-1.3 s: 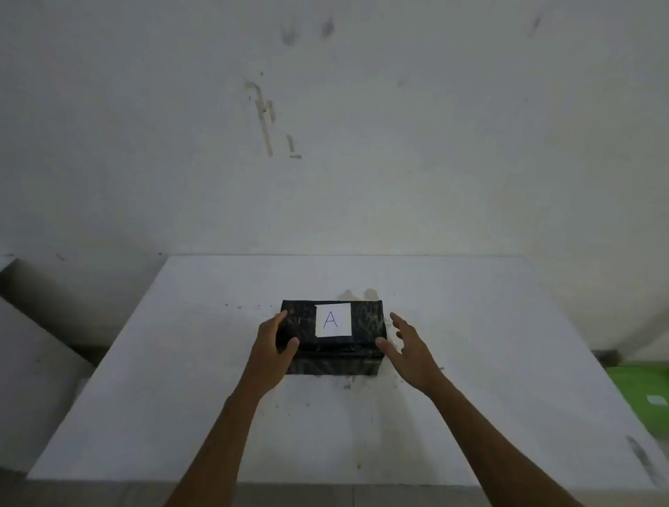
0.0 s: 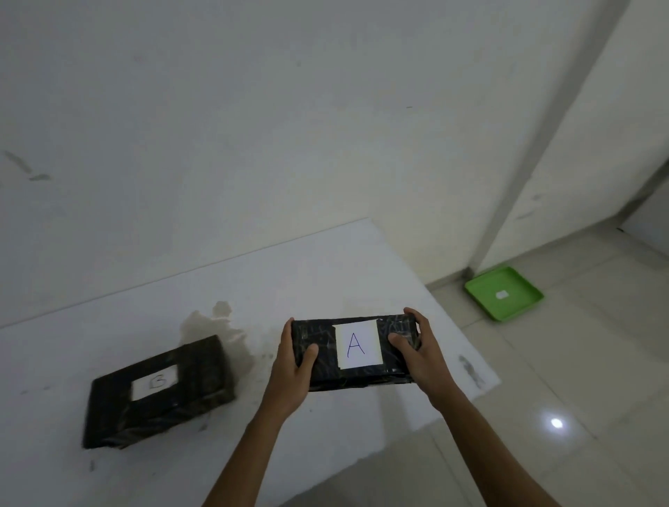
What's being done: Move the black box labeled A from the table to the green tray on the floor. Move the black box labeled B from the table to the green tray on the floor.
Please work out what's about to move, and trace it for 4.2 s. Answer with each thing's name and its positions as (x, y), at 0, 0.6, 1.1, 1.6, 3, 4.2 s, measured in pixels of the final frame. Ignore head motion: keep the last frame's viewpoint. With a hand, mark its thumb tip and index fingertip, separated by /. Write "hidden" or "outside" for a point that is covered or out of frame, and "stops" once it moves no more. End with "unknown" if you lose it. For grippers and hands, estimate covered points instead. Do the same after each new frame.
black box labeled A: (356, 350) (483, 286) (479, 232) (467, 238) (415, 322) (409, 325)
left hand: (314, 342)/(291, 317) (455, 278)/(427, 262) (465, 222)/(439, 216) (460, 227)/(437, 223) (409, 320)/(402, 317) (399, 330)/(374, 320)
right hand: (391, 337)/(402, 311) (520, 267)/(523, 248) (510, 211)/(509, 198) (493, 217)/(491, 207) (436, 309)/(435, 302) (431, 281)/(406, 263)

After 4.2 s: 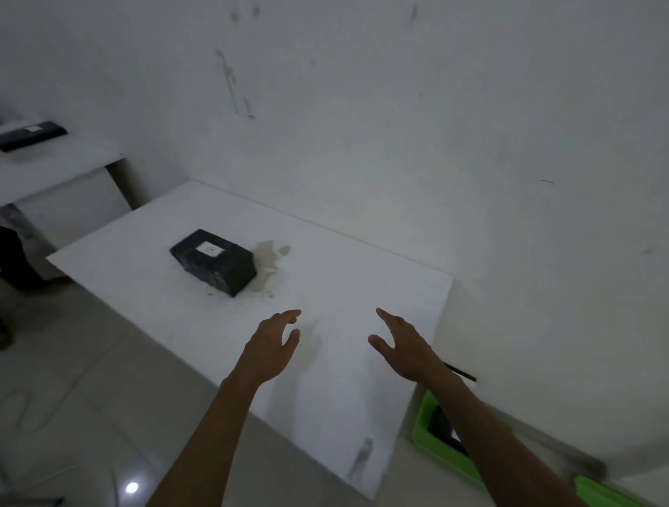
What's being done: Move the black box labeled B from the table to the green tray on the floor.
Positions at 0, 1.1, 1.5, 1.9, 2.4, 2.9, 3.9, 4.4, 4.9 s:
black box labeled B: (213, 260) (213, 260) (218, 261) (221, 265) (235, 272) (329, 367) outside outside outside
left hand: (297, 331)/(298, 312) (177, 238)/(187, 228) (192, 237)/(200, 224) (196, 242)/(203, 229) (215, 241)/(227, 229) (308, 317)/(326, 295) outside outside outside
right hand: (371, 333)/(379, 308) (223, 258)/(251, 251) (225, 252)/(255, 249) (229, 255)/(252, 250) (244, 267)/(267, 263) (347, 384)/(381, 387) outside outside outside

